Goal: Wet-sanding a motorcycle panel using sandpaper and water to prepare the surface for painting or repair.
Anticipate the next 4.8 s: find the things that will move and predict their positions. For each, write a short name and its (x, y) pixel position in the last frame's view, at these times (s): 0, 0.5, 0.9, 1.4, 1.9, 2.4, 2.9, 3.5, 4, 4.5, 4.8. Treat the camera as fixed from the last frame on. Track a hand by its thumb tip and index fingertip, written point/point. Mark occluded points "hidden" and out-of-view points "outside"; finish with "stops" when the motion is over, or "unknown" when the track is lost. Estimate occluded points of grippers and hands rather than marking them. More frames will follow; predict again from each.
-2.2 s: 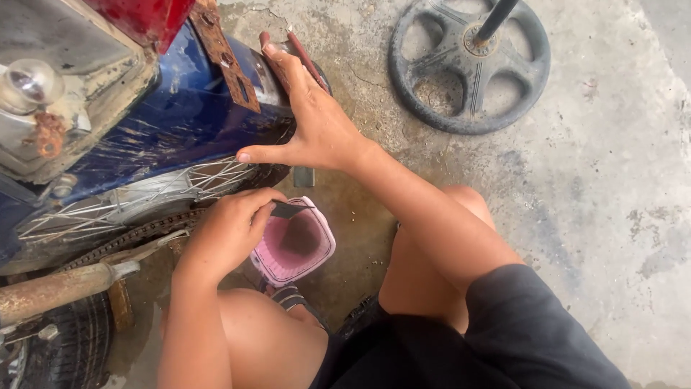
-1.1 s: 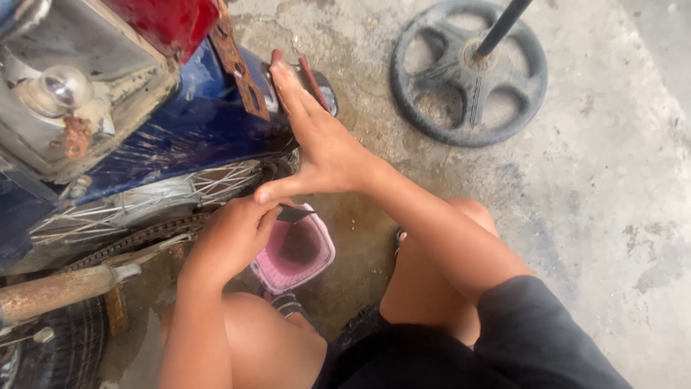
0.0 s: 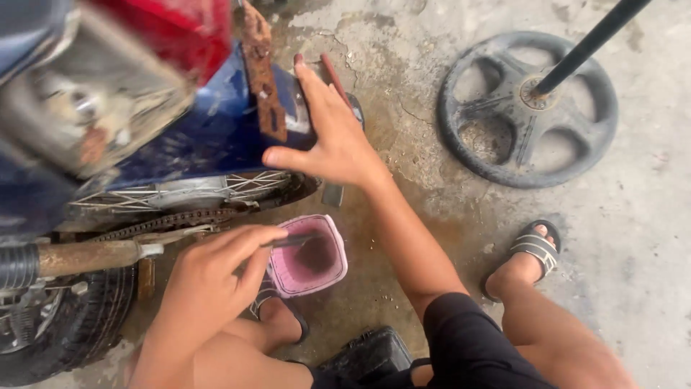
folded reddish-brown sandpaper: (326, 80) (346, 86) (331, 76) (399, 77) (327, 79) (326, 80) (307, 64) stops
dark grey sandpaper strip: (292, 240) (249, 204) (244, 220) (244, 226) (255, 225) (262, 229) (266, 235) (261, 232) (269, 229) (267, 236) (274, 235)
left hand: (261, 248)/(283, 237) (220, 187)/(234, 186) (217, 205)/(231, 200) (217, 216)/(232, 210) (228, 214)/(242, 208) (231, 221)/(251, 216) (238, 228)/(256, 223) (237, 221)/(252, 217) (249, 225)/(263, 217) (249, 235)/(262, 224) (253, 234)/(268, 222)
right hand: (266, 159)/(298, 66) (275, 177)/(309, 73) (272, 155)/(299, 62) (422, 84)/(401, 64) (312, 100)/(292, 76) (309, 106)/(291, 75) (300, 79)/(276, 60) (303, 89)/(277, 71) (304, 82)/(273, 70) (301, 84)/(275, 70) (306, 81)/(277, 70)

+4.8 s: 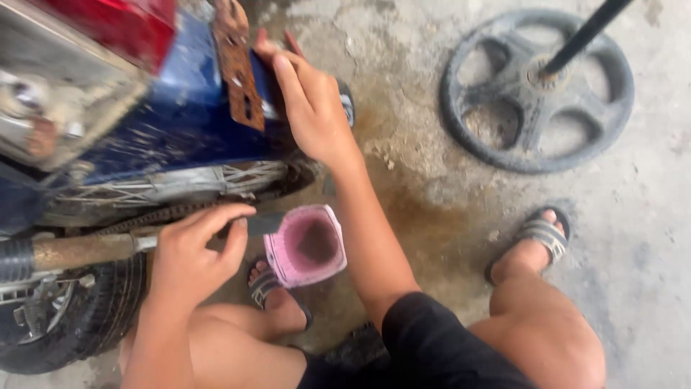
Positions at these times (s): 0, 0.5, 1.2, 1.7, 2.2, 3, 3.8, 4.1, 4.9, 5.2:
folded reddish-brown sandpaper: (283, 46) (272, 39) (272, 43) (271, 32) (323, 61) (315, 57) (317, 80) (303, 68) (293, 82) (298, 95)
dark grey sandpaper strip: (257, 224) (261, 223) (264, 221) (268, 220) (256, 217) (284, 203) (242, 209) (248, 217) (245, 220) (227, 239)
left hand: (236, 222)/(251, 210) (240, 223)/(254, 210) (246, 221)/(262, 208) (249, 219)/(263, 209) (234, 215)/(250, 205) (264, 199)/(280, 191) (223, 211)/(238, 200) (231, 216)/(245, 204) (224, 219)/(242, 207) (194, 241)/(215, 223)
right hand: (281, 60)/(254, 49) (277, 51)/(247, 49) (278, 68)/(248, 54) (275, 52)/(246, 40) (348, 54)/(318, 47) (256, 127)/(273, 49) (259, 209)/(284, 68) (285, 122)/(278, 58) (333, 66)/(272, 50) (333, 70)/(288, 59)

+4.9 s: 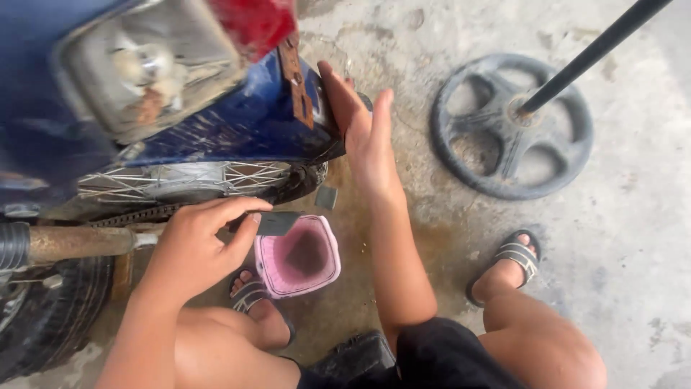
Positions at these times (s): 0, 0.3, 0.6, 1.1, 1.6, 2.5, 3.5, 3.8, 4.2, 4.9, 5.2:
folded reddish-brown sandpaper: (340, 97) (343, 110) (337, 103) (328, 88) (341, 91) (347, 110) (360, 95) (336, 96) (355, 88) (345, 89) (323, 82)
dark grey sandpaper strip: (271, 223) (262, 239) (241, 254) (272, 228) (282, 206) (306, 200) (308, 197) (307, 200) (312, 200) (309, 200) (313, 204)
left hand: (252, 221)/(269, 211) (229, 238)/(252, 222) (222, 243)/(238, 232) (252, 220)/(272, 209) (266, 201)/(278, 195) (295, 197)/(304, 193) (293, 189)/(309, 180) (294, 189)/(310, 185) (295, 191)/(313, 184) (298, 195)/(314, 186) (299, 196)/(316, 188)
right hand: (385, 88)/(320, 66) (391, 92)/(333, 76) (386, 67)/(328, 63) (347, 48)/(315, 45) (357, 94)/(343, 65) (354, 115)/(337, 80) (343, 105)/(335, 73) (346, 87)/(330, 64) (326, 100)/(332, 70) (351, 92)/(331, 63) (388, 72)/(314, 46)

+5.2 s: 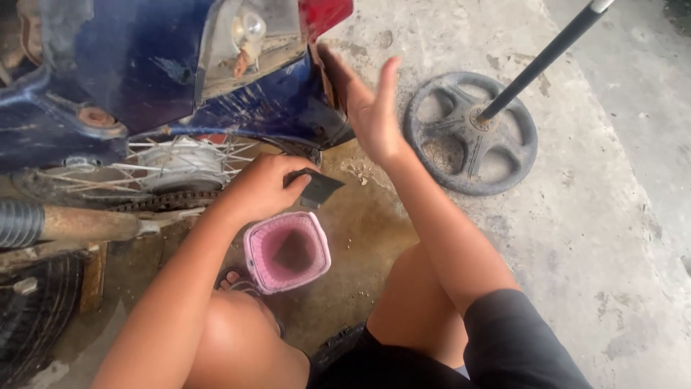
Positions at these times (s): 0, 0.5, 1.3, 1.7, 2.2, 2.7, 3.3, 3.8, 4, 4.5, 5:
folded reddish-brown sandpaper: (336, 75) (337, 73) (334, 82) (336, 70) (337, 73) (341, 77) (341, 82) (338, 83) (338, 85) (334, 79) (375, 69)
dark grey sandpaper strip: (318, 187) (316, 187) (313, 187) (317, 187) (315, 187) (310, 186) (312, 193) (313, 192) (313, 190) (306, 192) (301, 182)
left hand: (306, 179)/(319, 174) (306, 179)/(316, 173) (300, 178)/(312, 173) (306, 179)/(317, 174) (302, 180)/(317, 177) (296, 178)/(309, 171) (299, 185)/(312, 180) (301, 184)/(314, 179) (302, 182)/(315, 178) (293, 184)/(306, 180) (287, 177)/(298, 172)
right hand: (396, 63)/(324, 47) (384, 62)/(320, 47) (348, 65)/(328, 58) (356, 71)/(323, 47) (337, 81)/(325, 53) (339, 84)/(326, 56) (371, 105)/(331, 63) (353, 79)/(331, 62) (357, 83)/(332, 63) (374, 58)/(304, 51) (421, 47)/(363, 37)

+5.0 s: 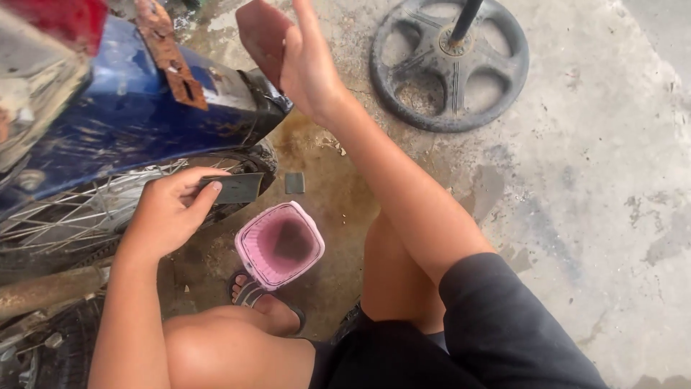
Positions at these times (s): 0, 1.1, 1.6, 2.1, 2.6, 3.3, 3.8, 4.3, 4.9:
folded reddish-brown sandpaper: (265, 39) (227, 67) (228, 63) (316, 33) (278, 32) (234, 59) (224, 72) (225, 67) (227, 57)
dark grey sandpaper strip: (234, 188) (216, 219) (215, 224) (228, 202) (244, 186) (247, 188) (246, 190) stops
left hand: (215, 189)/(228, 178) (195, 220)/(211, 210) (193, 225)/(210, 216) (208, 202)/(222, 192) (229, 184)/(240, 177) (230, 186)/(243, 178) (227, 189)/(243, 181) (231, 183)/(246, 173) (230, 191)/(246, 183)
right hand: outside/(244, 4) (215, 140)/(207, 55) (217, 57)/(205, 39) (315, 21)/(335, 24) (285, 58)/(270, 14) (239, 95)/(209, 49) (247, 121)/(216, 64) (223, 80)/(198, 70) (233, 63)/(197, 35)

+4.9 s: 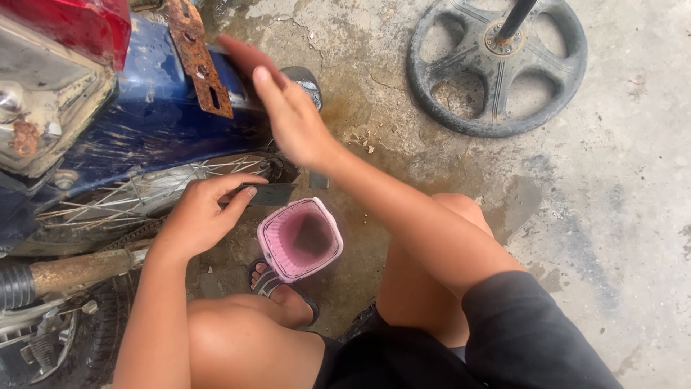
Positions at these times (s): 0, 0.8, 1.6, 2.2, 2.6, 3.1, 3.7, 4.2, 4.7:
folded reddish-brown sandpaper: (253, 62) (265, 50) (252, 60) (278, 67) (265, 73) (266, 93) (259, 107) (259, 116) (244, 104)
dark grey sandpaper strip: (269, 194) (269, 197) (268, 195) (266, 200) (264, 204) (255, 213) (264, 221) (266, 219) (270, 217)
left hand: (251, 192)/(267, 184) (253, 193)/(270, 185) (249, 192)/(267, 183) (246, 194)/(260, 182) (244, 203)/(260, 191) (239, 212)/(255, 200) (244, 222)/(265, 210) (245, 220)/(268, 208) (251, 216)/(271, 203)
right hand: (258, 70)/(225, 38) (275, 40)/(255, 17) (257, 56)/(233, 24) (284, 73)/(291, 72) (262, 92)/(256, 61) (280, 111)/(269, 116) (269, 136)/(229, 83) (272, 141)/(233, 86) (240, 134)/(232, 81)

